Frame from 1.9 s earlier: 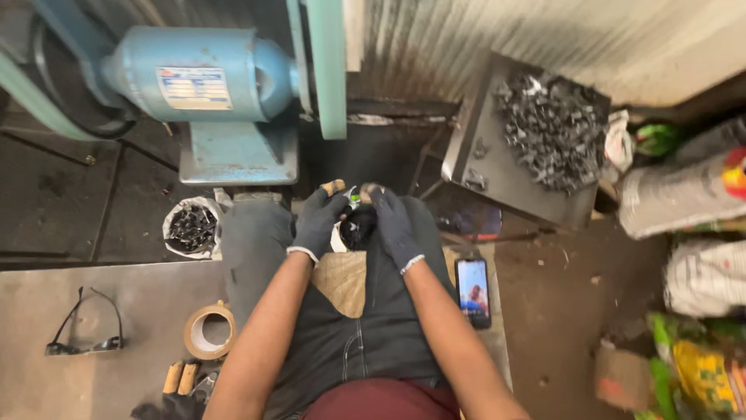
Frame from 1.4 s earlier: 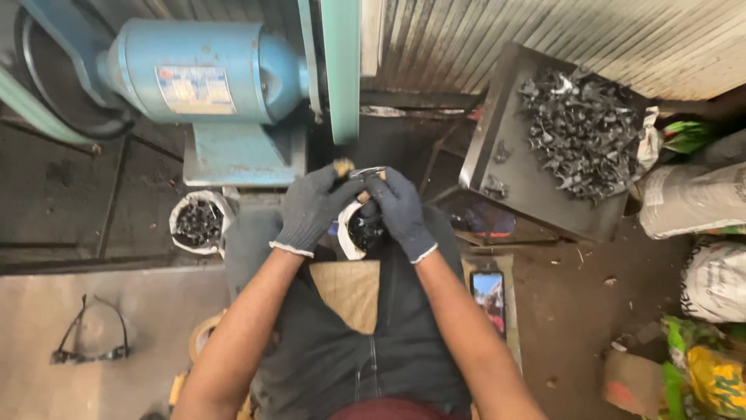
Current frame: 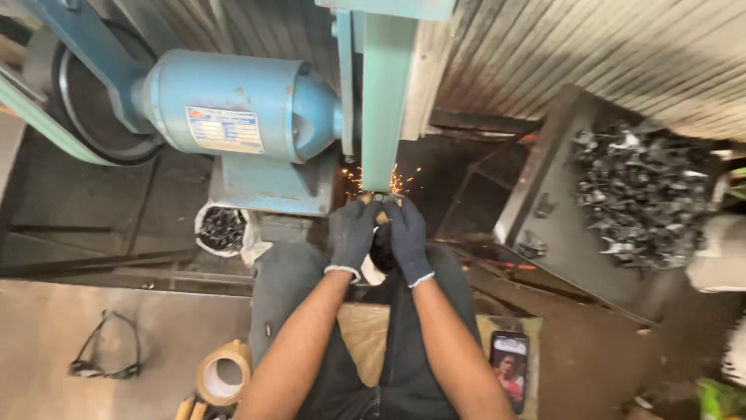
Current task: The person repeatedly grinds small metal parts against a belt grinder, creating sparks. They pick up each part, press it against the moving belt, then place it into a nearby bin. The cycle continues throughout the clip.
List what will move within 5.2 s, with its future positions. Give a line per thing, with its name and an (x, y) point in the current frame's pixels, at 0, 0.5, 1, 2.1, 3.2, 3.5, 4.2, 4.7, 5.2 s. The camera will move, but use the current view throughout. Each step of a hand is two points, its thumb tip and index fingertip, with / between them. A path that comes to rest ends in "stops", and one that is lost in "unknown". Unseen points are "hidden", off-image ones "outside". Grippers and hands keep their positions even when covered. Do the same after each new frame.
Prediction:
small dark metal fork part: (379, 197) (389, 218) (366, 200) (374, 204) (394, 218) (379, 217) (393, 210) (399, 196) (386, 242)
left hand: (377, 205)/(374, 199) (382, 225)/(376, 214) (361, 201)/(363, 203) (366, 203)/(364, 212) (381, 231)/(377, 220) (372, 217)/(364, 220) (381, 212)/(377, 216) (394, 202)/(388, 206) (381, 242)/(382, 240)
right hand: (390, 202)/(383, 199) (393, 225)/(391, 215) (376, 204)/(372, 205) (379, 213)/(376, 212) (394, 223)/(391, 216) (384, 222)/(383, 224) (400, 209)/(394, 208) (408, 199)/(404, 196) (382, 256)/(380, 224)

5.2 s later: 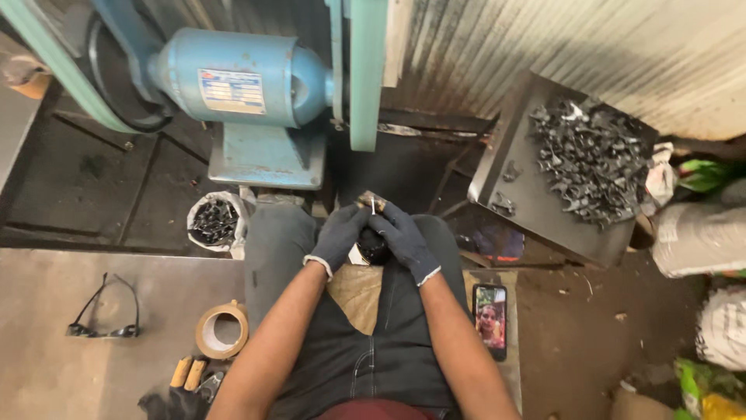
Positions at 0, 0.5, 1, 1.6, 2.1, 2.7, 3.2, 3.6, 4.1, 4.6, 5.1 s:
small dark metal fork part: (373, 207) (363, 181) (371, 189) (365, 191) (362, 178) (374, 190) (380, 174) hidden hidden hidden hidden
small dark metal fork part: (511, 171) (511, 171) (511, 171) (511, 171) (511, 171) (511, 171) (511, 171) (529, 183) (385, 203) (381, 197) (346, 174)
left hand: (368, 205)/(369, 207) (358, 190)/(357, 196) (364, 191)/(364, 187) (359, 185)/(358, 193) (357, 185)/(363, 192) (369, 189)/(366, 200) (372, 184)/(377, 179) (390, 221)/(383, 221) (386, 219)/(393, 212) (371, 209)/(364, 192) (335, 180)/(333, 187)
right hand: (370, 218)/(367, 191) (356, 188)/(351, 180) (368, 200)/(364, 179) (364, 202)/(361, 182) (364, 179)/(355, 175) (382, 188)/(390, 171) (392, 168)/(391, 159) (508, 179)/(528, 177) (393, 207)/(404, 188) (385, 204)/(382, 198) (352, 187)/(350, 187)

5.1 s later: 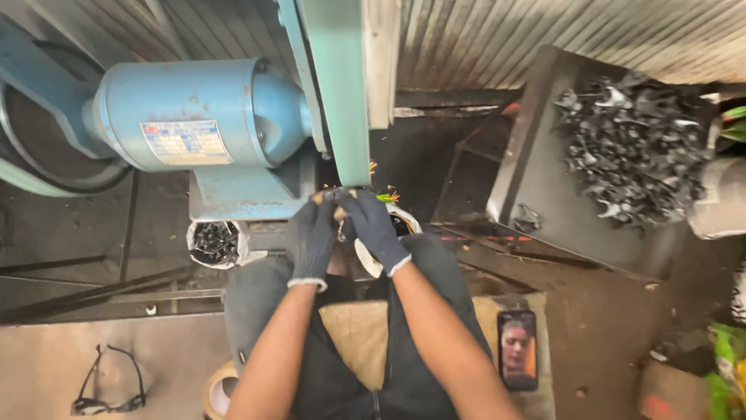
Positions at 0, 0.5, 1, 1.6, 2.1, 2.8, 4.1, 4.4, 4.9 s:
small dark metal fork part: (340, 195) (398, 205) (366, 190) (369, 213) (355, 195) (366, 205) (369, 191) (369, 186) (381, 206)
left hand: (330, 201)/(329, 205) (384, 211)/(388, 202) (364, 195)/(361, 198) (367, 213)/(356, 215) (349, 198)/(349, 210) (366, 216)/(359, 207) (360, 203)/(354, 206) (365, 195)/(364, 203) (373, 205)/(369, 203)
right hand: (350, 203)/(349, 201) (404, 213)/(401, 201) (380, 192)/(376, 188) (378, 216)/(377, 212) (365, 202)/(363, 200) (375, 209)/(382, 211) (377, 198)/(373, 198) (383, 188)/(378, 190) (386, 211)/(390, 188)

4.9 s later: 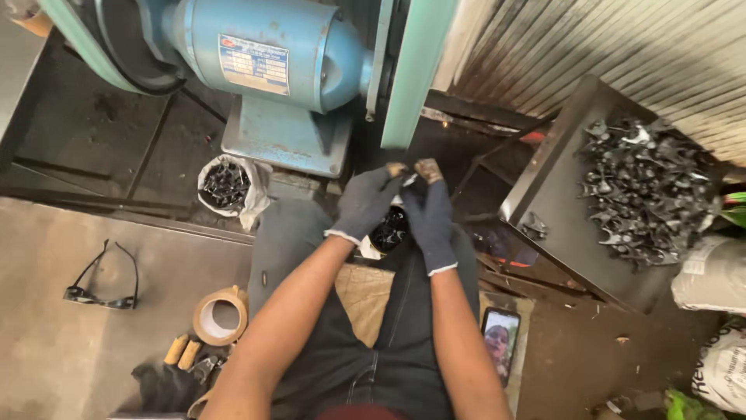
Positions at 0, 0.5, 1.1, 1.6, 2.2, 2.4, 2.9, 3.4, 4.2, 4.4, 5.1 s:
small dark metal fork part: (409, 180) (399, 207) (388, 169) (392, 168) (391, 189) (388, 168) (400, 184) (410, 167) hidden hidden hidden
small dark metal fork part: (535, 229) (535, 229) (535, 229) (535, 229) (535, 229) (535, 229) (535, 229) (535, 229) (557, 197) (440, 213) (410, 202)
left hand: (400, 179)/(395, 179) (392, 199)/(400, 200) (382, 168)/(385, 180) (384, 171)/(386, 173) (383, 184)/(381, 192) (377, 173)/(381, 183) (392, 187)/(385, 197) (404, 176)/(412, 172) (423, 228)/(421, 222) (408, 213)/(417, 220) (400, 211)/(391, 191)
right hand: (409, 189)/(418, 170) (391, 222)/(392, 187) (389, 172)/(381, 165) (384, 180)/(381, 170) (385, 197)/(381, 178) (385, 175)/(378, 166) (407, 185)/(412, 167) (420, 150)/(421, 140) (540, 192)/(558, 180) (459, 201)/(462, 188) (411, 202)/(400, 198)

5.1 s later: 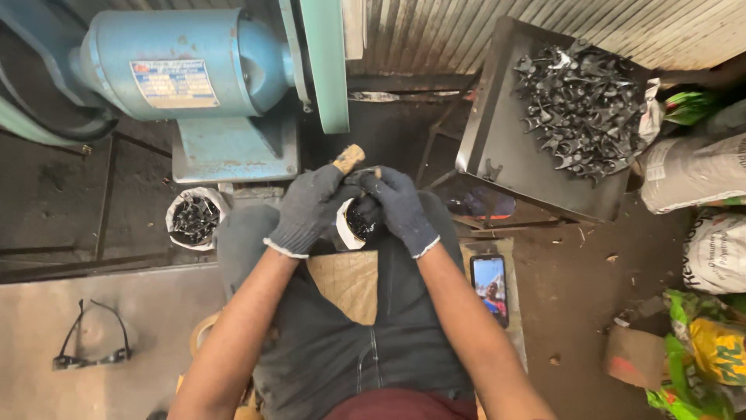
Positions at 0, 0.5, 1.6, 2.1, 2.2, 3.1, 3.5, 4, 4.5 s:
small dark metal fork part: (360, 176) (335, 148) (351, 142) (346, 162) (347, 156) (351, 150) (343, 165) (334, 149) (350, 143)
left hand: (359, 191)/(346, 174) (327, 162)/(321, 166) (353, 152)/(349, 158) (343, 166)/(333, 172) (340, 162)/(338, 162) (349, 167)/(344, 158) (335, 170)/(334, 176) (329, 161)/(326, 168) (349, 159)/(347, 165)
right hand: (367, 180)/(356, 179) (342, 166)/(338, 170) (366, 154)/(359, 151) (356, 176)/(354, 171) (355, 170)/(353, 167) (358, 162)/(353, 164) (354, 173)/(354, 173) (345, 163)/(347, 163) (366, 150)/(361, 159)

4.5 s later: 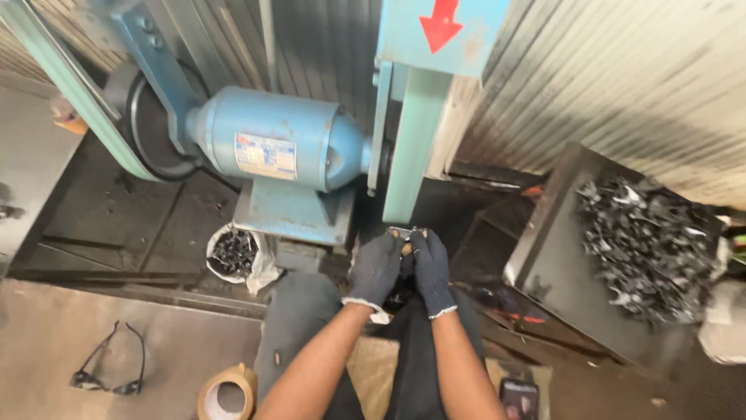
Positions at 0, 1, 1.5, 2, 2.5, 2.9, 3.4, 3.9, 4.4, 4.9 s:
small dark metal fork part: (406, 232) (407, 279) (389, 239) (396, 249) (398, 247) (395, 239) (404, 249) (407, 234) hidden hidden
small dark metal fork part: (537, 288) (537, 288) (537, 288) (537, 288) (537, 288) (537, 288) (537, 288) (537, 288) (551, 291) (433, 278)
left hand: (399, 240)/(395, 244) (401, 272)/(409, 274) (380, 244)/(381, 249) (387, 247)/(386, 247) (392, 246)/(389, 251) (386, 244)/(391, 246) (397, 253)/(394, 256) (404, 241)/(414, 237) (408, 281)/(399, 277) (415, 292)/(420, 282)
right hand: (417, 236)/(410, 242) (397, 295)/(399, 259) (385, 242)/(380, 240) (391, 257)/(391, 235) (394, 261)/(390, 239) (384, 247)/(381, 236) (408, 249)/(411, 238) (418, 214)/(417, 206) (526, 274)/(547, 273) (435, 274)/(444, 258)

